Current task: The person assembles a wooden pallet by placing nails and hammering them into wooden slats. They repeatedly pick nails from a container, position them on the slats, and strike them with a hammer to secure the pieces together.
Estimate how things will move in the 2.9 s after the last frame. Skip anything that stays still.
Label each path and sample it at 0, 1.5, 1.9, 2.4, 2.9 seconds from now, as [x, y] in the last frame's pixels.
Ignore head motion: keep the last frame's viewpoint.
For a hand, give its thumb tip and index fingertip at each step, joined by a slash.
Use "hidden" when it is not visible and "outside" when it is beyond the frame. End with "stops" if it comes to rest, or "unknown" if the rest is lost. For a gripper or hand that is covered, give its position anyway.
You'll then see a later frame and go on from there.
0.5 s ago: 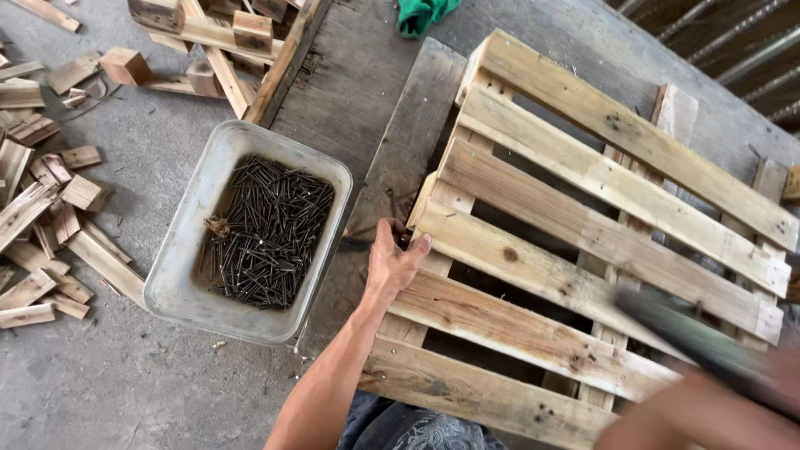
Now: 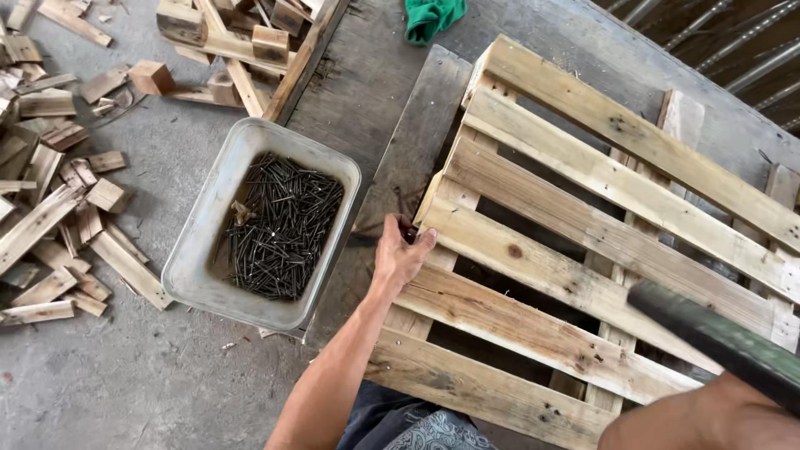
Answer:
claw hammer with dark handle: [731, 350] [541, 255] [582, 258] [727, 353] [508, 268]
left hand: [436, 231]/[409, 231] [436, 215]/[410, 207] [437, 213]/[411, 209] [437, 217]/[409, 215] [413, 207]/[391, 208]
right hand: [740, 387]/[752, 357] [529, 269]/[537, 269] [544, 274]/[553, 266] [640, 293]/[621, 284] [494, 281]/[512, 286]

